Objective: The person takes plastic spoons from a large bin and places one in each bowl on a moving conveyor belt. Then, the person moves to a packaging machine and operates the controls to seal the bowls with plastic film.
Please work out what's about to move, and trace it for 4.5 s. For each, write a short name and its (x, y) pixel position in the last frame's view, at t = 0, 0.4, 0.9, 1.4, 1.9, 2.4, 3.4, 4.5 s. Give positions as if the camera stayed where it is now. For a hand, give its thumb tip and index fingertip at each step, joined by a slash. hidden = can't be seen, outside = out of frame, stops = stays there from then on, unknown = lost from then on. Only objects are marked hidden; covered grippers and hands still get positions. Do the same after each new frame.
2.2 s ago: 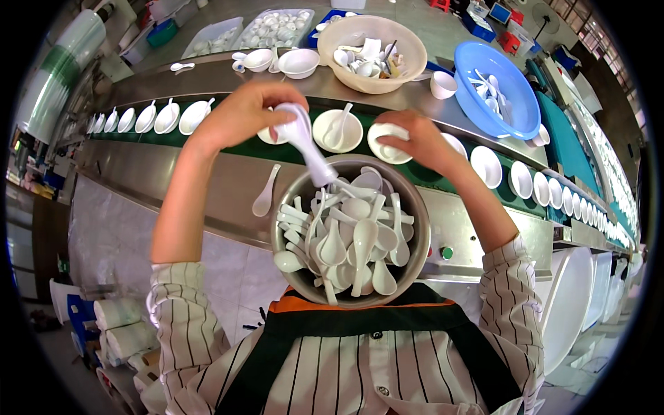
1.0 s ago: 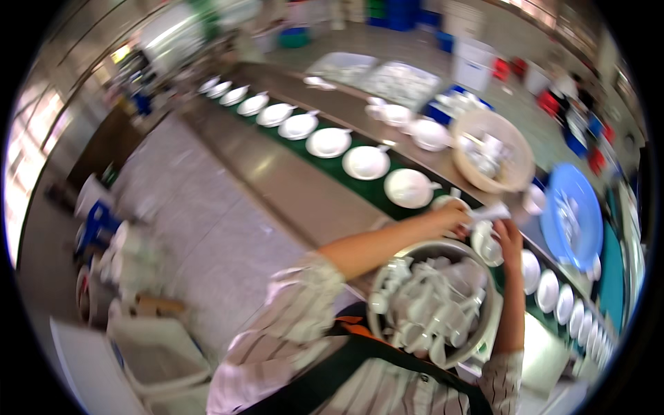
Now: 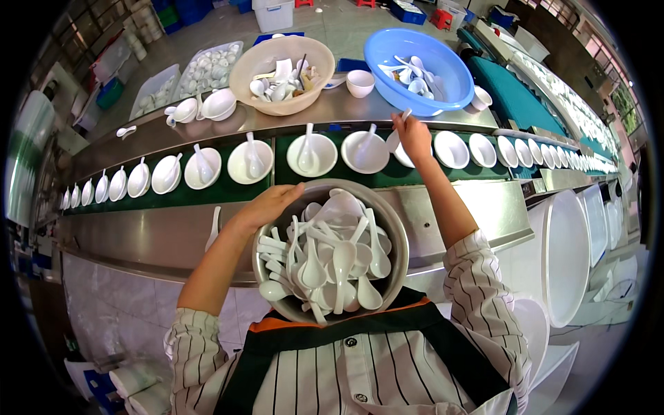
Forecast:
metal basin of spoons: (331, 252) (368, 241) (372, 238) (372, 238) (372, 238) (374, 237) (414, 227) (416, 223)
white plastic spoon: (396, 133) (235, 157) (235, 157) (235, 157) (235, 157) (235, 157) (235, 157) hidden
white plastic spoon: hidden hidden (387, 144) (287, 151) stops
white plastic spoon: hidden hidden (381, 196) (377, 133) (370, 147) (339, 147) stops
white plastic spoon: hidden hidden hidden (397, 226) (413, 142) (392, 146) stops
white plastic spoon: hidden hidden hidden hidden hidden (391, 189) (407, 140) (407, 140)
white plastic spoon: hidden hidden hidden hidden hidden hidden (440, 142) (375, 135)
left hand: (305, 186)/(305, 193) (337, 173)/(331, 182) (358, 210)/(352, 199) (351, 144)/(348, 144) (372, 133)/(374, 120) (357, 174)/(353, 177) (402, 179)/(392, 170) (428, 115)/(424, 120)
right hand: (392, 117)/(400, 126) (395, 160)/(398, 154) (394, 151)/(391, 143) (416, 213)/(407, 201) (418, 142)/(415, 129) (390, 189)/(388, 180) (440, 139)/(444, 136) (428, 128)/(419, 125)

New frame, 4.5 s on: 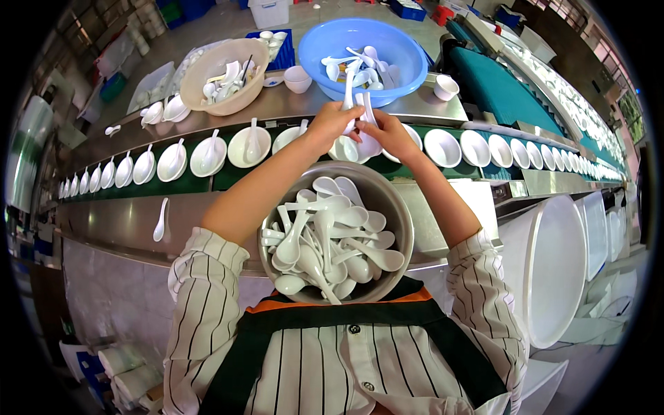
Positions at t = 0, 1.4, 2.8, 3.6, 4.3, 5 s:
white plastic spoon: (347, 114) (296, 142) (296, 142) (296, 142) hidden hidden
white plastic spoon: (368, 122) (346, 141) (346, 141) (346, 141) (346, 141) hidden
white plastic spoon: hidden hidden (340, 137) (137, 170) stops
white plastic spoon: hidden hidden (395, 132) (157, 166) stops
white plastic spoon: hidden hidden hidden (433, 134) (241, 151) (241, 151)
white plastic spoon: hidden hidden hidden hidden (398, 175) (298, 140)
left hand: (361, 106)/(362, 113) (326, 193)/(332, 183) (336, 137)/(332, 137) (316, 213)/(321, 205) (327, 206)/(333, 199) (312, 211)/(317, 206)
right hand: (363, 122)/(359, 119) (367, 182)/(369, 164) (412, 147)/(403, 135) (425, 139)/(430, 124) (394, 167)/(389, 155) (349, 229)/(343, 204)

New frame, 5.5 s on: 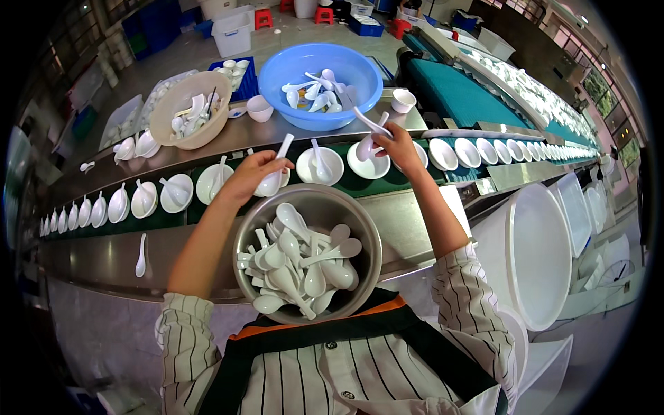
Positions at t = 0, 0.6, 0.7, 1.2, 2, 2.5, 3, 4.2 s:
white plastic spoon: (369, 140) (331, 154) (331, 154) (331, 154) (331, 154) (331, 154) (331, 154) hidden
white plastic spoon: (373, 124) (373, 164) (373, 164) (373, 164) (373, 164) (373, 164) (373, 164) hidden
white plastic spoon: (276, 166) (323, 163) (332, 159) (378, 151) (317, 163) (317, 163) (317, 163) hidden
white plastic spoon: hidden hidden hidden hidden (324, 218) (312, 143) (289, 167) hidden
white plastic spoon: hidden hidden hidden hidden (347, 238) (380, 152) (341, 158) hidden
white plastic spoon: hidden hidden hidden hidden hidden (307, 133) (280, 137) (311, 129)
left hand: (288, 164)/(291, 169) (315, 152)/(319, 166) (324, 151)/(329, 162) (320, 229)/(328, 216) (310, 225)/(316, 214) (315, 144)/(315, 142) (285, 148)/(276, 145) (320, 129)/(322, 136)
right hand: (373, 139)/(373, 135) (355, 142)/(361, 128) (335, 156)/(334, 141) (372, 162)/(374, 147) (358, 257)/(345, 218) (382, 140)/(382, 137) (383, 150)/(384, 141) (405, 136)/(405, 142)

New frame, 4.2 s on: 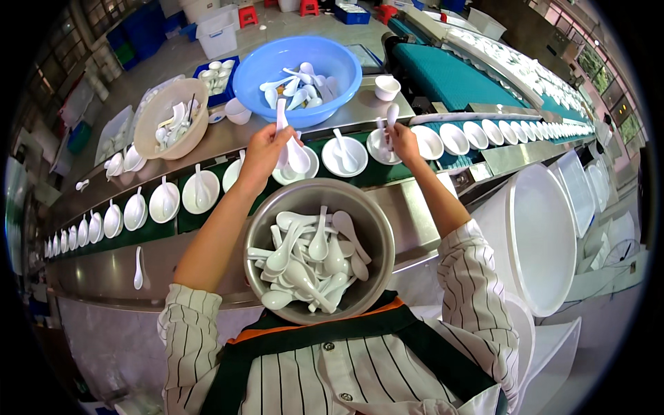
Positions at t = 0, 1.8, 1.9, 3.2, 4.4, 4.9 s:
left hand: (291, 128)/(295, 135) (304, 393)/(310, 394) (307, 390)/(313, 391) (179, 372)/(184, 371) (97, 361)/(100, 363) (80, 342)/(83, 345)
right hand: (388, 125)/(390, 131) (355, 66)/(346, 54) (320, 70)/(310, 59) (87, 352)/(89, 354) (62, 338)/(63, 338) (45, 298)/(45, 296)

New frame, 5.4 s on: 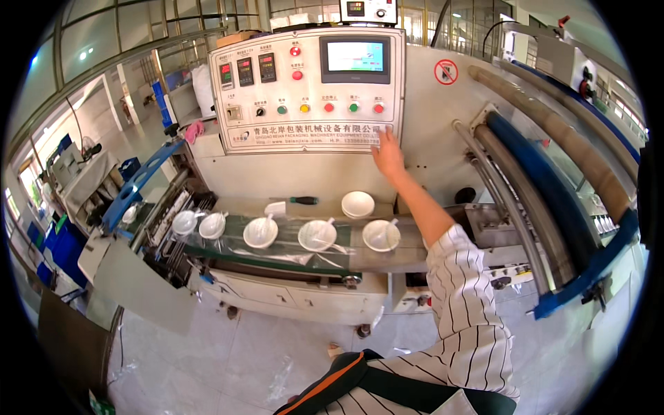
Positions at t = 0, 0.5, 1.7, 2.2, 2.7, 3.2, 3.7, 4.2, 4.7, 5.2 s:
clear plastic film: (288, 239) (288, 239) (235, 238) stops
left hand: (305, 394)/(305, 396) (245, 330)/(250, 333) (189, 236)/(195, 240) (184, 240)/(189, 245) (185, 243)/(191, 249) stops
right hand: (374, 148)/(379, 132) (377, 140)/(378, 126) (389, 134)/(391, 132) (396, 133)/(400, 133) (401, 131)/(404, 129) (403, 134)/(403, 130) (400, 131)/(401, 129) (396, 130)/(398, 127) (393, 128)/(396, 125) (391, 130)/(393, 128)

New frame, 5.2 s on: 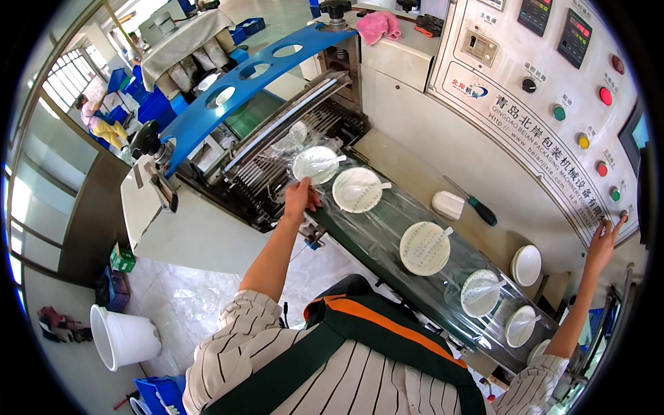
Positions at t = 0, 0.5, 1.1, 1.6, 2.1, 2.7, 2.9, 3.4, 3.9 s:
clear plastic film: (390, 219) (390, 219) (390, 219) (391, 218) (395, 212) (402, 213) (396, 213) (394, 224) (365, 220)
left hand: (308, 178)/(314, 191) (308, 178)/(314, 191) (308, 178)/(314, 191) (309, 176)/(309, 193) (312, 176)/(312, 196) (281, 142)/(287, 154) (276, 146)/(275, 154) (314, 177)/(315, 193) (291, 175)/(296, 190)
right hand: (604, 222)/(606, 221) (607, 223)/(609, 221) (607, 225)/(609, 223) (607, 229)/(608, 226) (325, 205)/(316, 187) (327, 201)/(323, 192) (325, 200)/(322, 192) (382, 194)/(379, 176) (587, 220)/(599, 206)

